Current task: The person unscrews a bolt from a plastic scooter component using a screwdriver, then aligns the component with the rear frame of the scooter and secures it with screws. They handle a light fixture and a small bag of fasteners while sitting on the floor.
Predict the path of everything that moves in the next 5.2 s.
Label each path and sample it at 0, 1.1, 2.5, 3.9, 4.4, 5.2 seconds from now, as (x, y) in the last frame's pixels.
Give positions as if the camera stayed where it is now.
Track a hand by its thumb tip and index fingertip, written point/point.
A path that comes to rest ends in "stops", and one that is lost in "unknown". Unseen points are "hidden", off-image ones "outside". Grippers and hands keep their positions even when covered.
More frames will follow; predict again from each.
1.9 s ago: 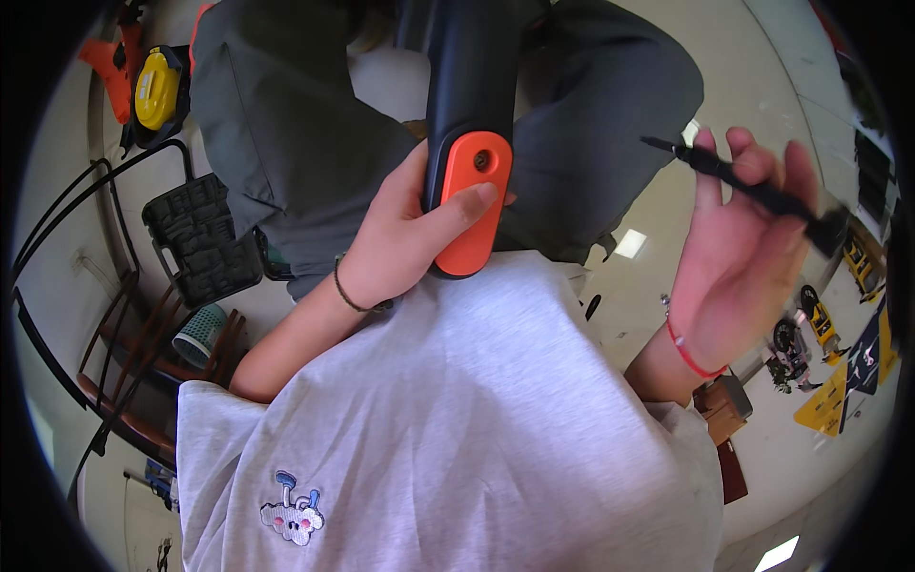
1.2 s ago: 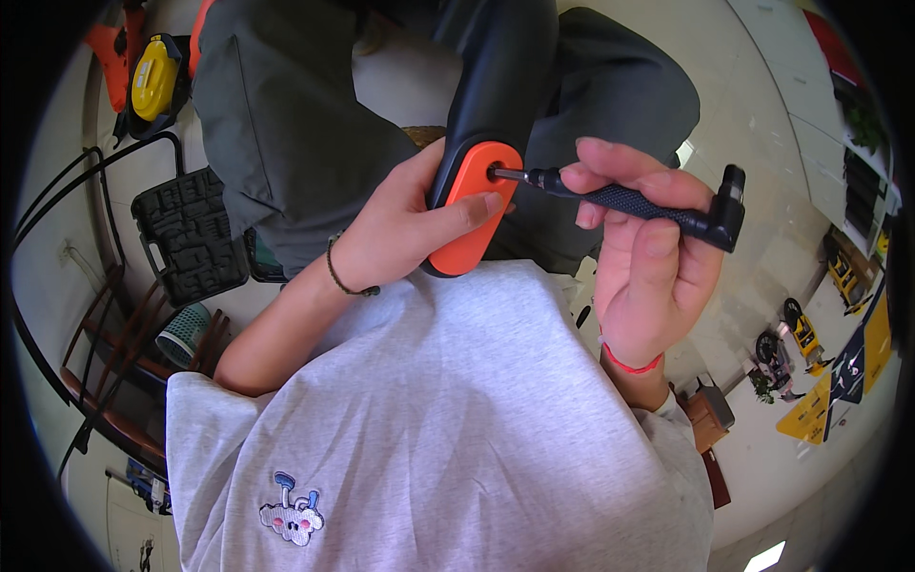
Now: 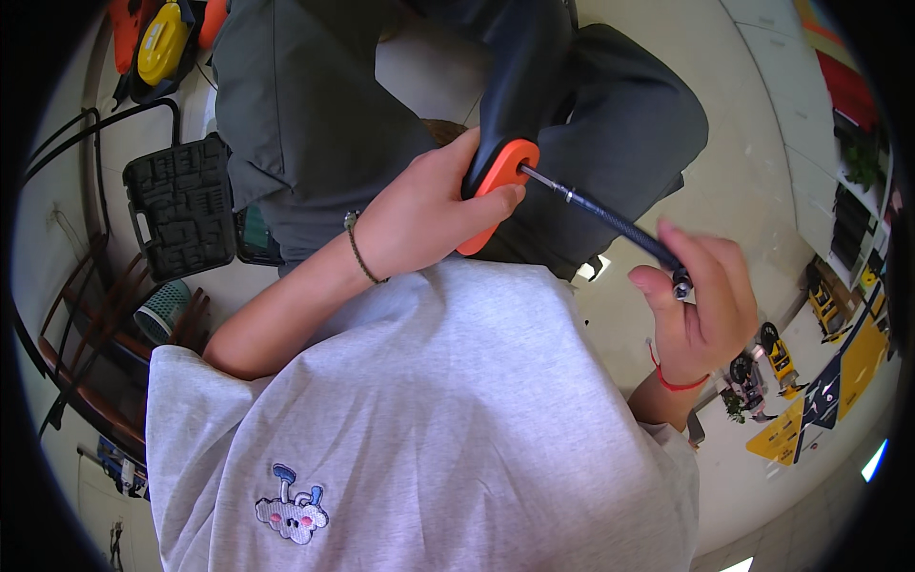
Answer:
black plastic scooter cover with orange cap: (523, 79) (510, 82) (543, 87) (580, 116) (588, 124) (547, 88)
black L-shaped screwdriver: (612, 222) (582, 227) (596, 249) (603, 260) (600, 271) (578, 247)
left hand: (518, 195)/(501, 171) (502, 196)/(483, 170) (501, 201)/(489, 137) (507, 255)/(511, 131) (513, 263)/(514, 141) (498, 235)/(488, 146)
right hand: (623, 273)/(685, 196) (618, 295)/(635, 259) (586, 324)/(628, 259) (616, 308)/(629, 278) (655, 290)/(622, 277) (629, 297)/(620, 279)

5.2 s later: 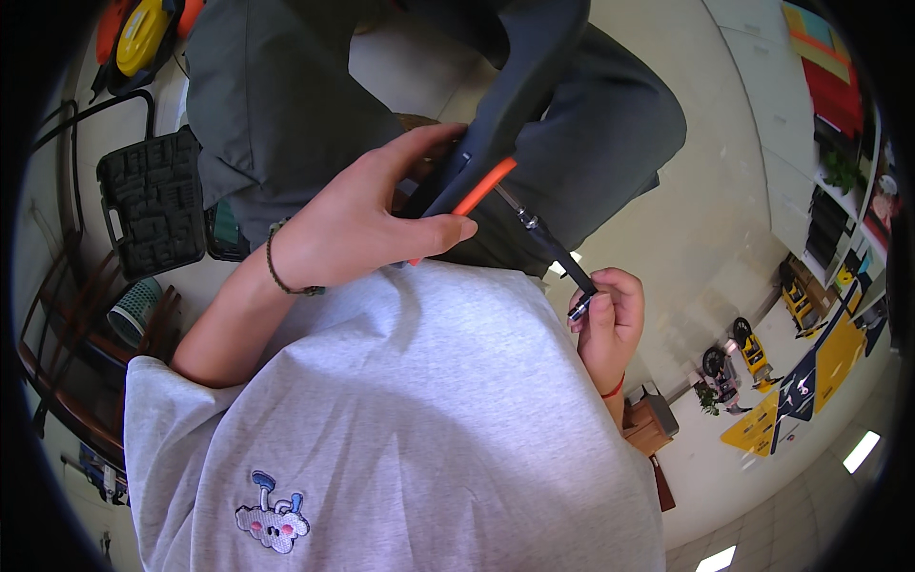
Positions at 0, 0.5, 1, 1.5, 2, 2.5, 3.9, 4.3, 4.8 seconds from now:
black plastic scooter cover with orange cap: (522, 83) (531, 95) (480, 104) (480, 97) (480, 122) (473, 119) (517, 118) (511, 124) (545, 120)
black L-shaped screwdriver: (548, 243) (541, 267) (621, 278) (724, 204) (704, 197) (694, 179) (652, 196) (659, 197) (656, 214)
left hand: (467, 230)/(459, 141) (448, 238)/(456, 150) (427, 235)/(448, 175) (373, 274)/(427, 211) (373, 281)/(426, 221) (377, 287)/(405, 236) (393, 262)/(428, 177) (386, 266)/(423, 182) (382, 208)/(423, 117)
right hand: (599, 293)/(590, 275) (611, 294)/(571, 280) (677, 311)/(660, 294) (727, 243)/(742, 224) (703, 228)/(721, 217) (690, 212)/(733, 205) (637, 282)/(682, 236) (643, 291)/(673, 249) (684, 280)/(669, 225)

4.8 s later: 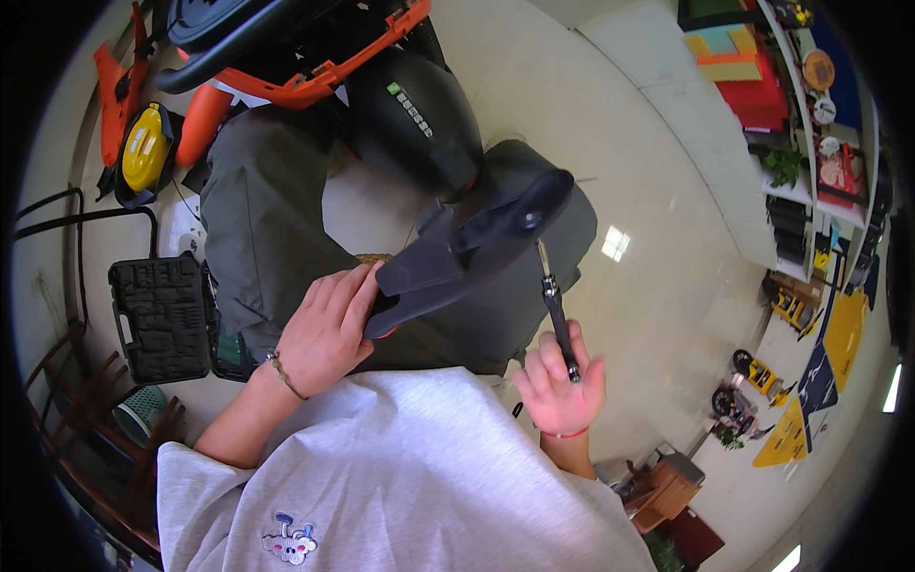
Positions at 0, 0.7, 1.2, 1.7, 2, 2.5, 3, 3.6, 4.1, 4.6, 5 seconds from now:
black plastic scooter cover with orange cap: (465, 257) (479, 267) (440, 249) (452, 146) (575, 86) (559, 46) (439, 43) (432, 47) (428, 51) (434, 52) (436, 52)
black L-shaped screwdriver: (555, 307) (589, 331) (559, 295) (573, 221) (620, 138) (582, 77) (467, 65) (450, 58) (449, 63) (455, 65) (468, 74)
left hand: (360, 337)/(378, 273) (366, 332)/(371, 259) (370, 327)/(378, 263) (456, 271)/(461, 223) (590, 156)/(581, 140) (566, 87)/(546, 90) (449, 1)/(450, 5) (425, 41)/(433, 42) (415, 51)/(437, 59) stops
right hand: (592, 349)/(566, 313) (628, 335)/(572, 403) (605, 338)/(545, 371) (547, 270)/(539, 248) (582, 181)/(601, 153) (559, 90)/(563, 80) (467, 87)/(457, 72) (455, 80)/(441, 68) (458, 75)/(438, 78) (457, 85)/(446, 70) (464, 80)/(445, 70)

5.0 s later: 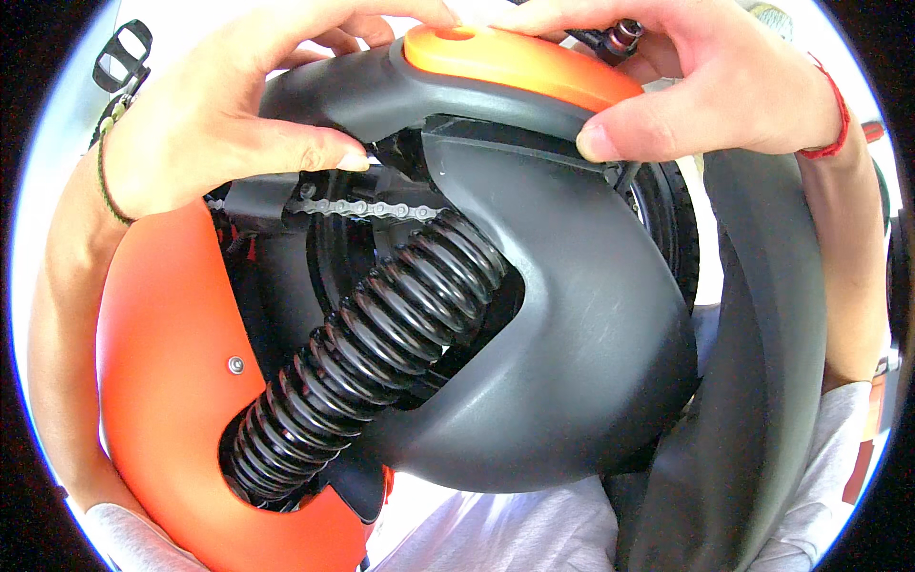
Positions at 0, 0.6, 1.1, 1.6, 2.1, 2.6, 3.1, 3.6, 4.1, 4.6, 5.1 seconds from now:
black plastic scooter cover with orange cap: (386, 86) (416, 121) (424, 92) (381, 95) (374, 100) (380, 110) (378, 109) (379, 111) (379, 112) (384, 100) (376, 101)
black L-shaped screwdriver: (608, 39) (628, 51) (640, 59) hidden outside outside outside outside outside outside outside
left hand: (355, 171)/(427, 22) (357, 177)/(449, 23) (374, 174)/(477, 26) (368, 169)/(454, 28) (355, 187)/(454, 44) (360, 201)/(448, 54) (361, 201)/(450, 51) (362, 206)/(443, 59) (361, 202)/(441, 57) (351, 193)/(434, 59) (355, 193)/(436, 45)
right hand: (605, 182)/(501, 74) (590, 182)/(524, 91) (587, 113)/(557, 33) unknown

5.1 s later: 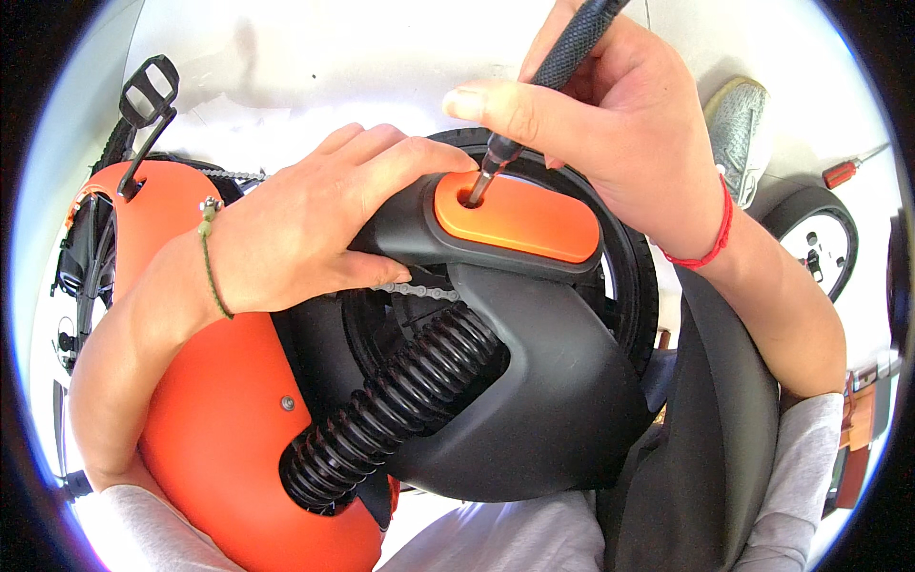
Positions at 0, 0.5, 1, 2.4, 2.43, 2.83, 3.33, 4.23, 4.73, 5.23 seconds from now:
black plastic scooter cover with orange cap: (412, 222) (411, 219) (407, 221) (392, 234) stops
black L-shaped screwdriver: (560, 60) (524, 55) (530, 58) (515, 45) (533, 45) (540, 41) (485, 48) (512, 53) (466, 55) (502, 64)
left hand: (384, 276)/(452, 167) (386, 268)/(451, 162) (388, 269)/(443, 167) (509, 86)/(546, 83) (507, 98)/(543, 87) (518, 69)/(538, 88) (506, 87)/(514, 121) (525, 100)/(528, 135) (503, 105)/(518, 127) (522, 130)/(532, 152)
right hand: (469, 104)/(482, 79) (508, 116)/(499, 113) (483, 107)/(461, 93) (643, 99)/(664, 55) (635, 99)/(655, 55) (669, 72)/(679, 29) (630, 79)/(638, 25) (635, 67)/(635, 11) (560, 62)/(567, 8) (608, 66)/(602, 6)

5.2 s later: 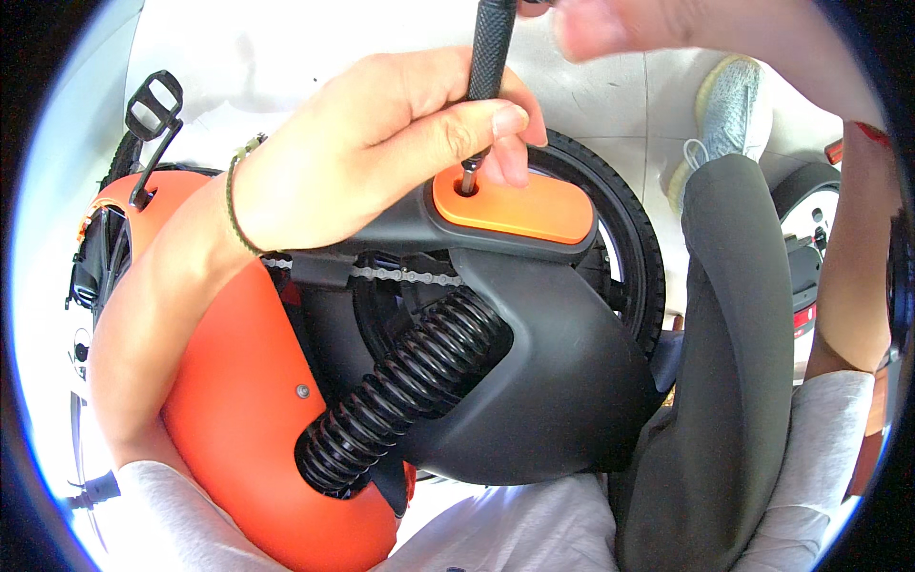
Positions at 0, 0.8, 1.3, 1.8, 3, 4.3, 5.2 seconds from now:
black L-shaped screwdriver: (489, 60) (484, 92) (471, 73) (491, 52) (514, 59) (485, 59) (143, 224)
left hand: (511, 120)/(525, 140) (495, 153)/(515, 169) (489, 128)/(487, 174) (502, 106)/(494, 117) (514, 120)/(520, 120) (521, 123)/(521, 139) (162, 239)/(176, 192)
right hand: (585, 55)/outside (590, 57)/outside (580, 44)/outside (557, 34)/outside outside/(578, 10) (409, 24)/outside (107, 203)/(117, 173)

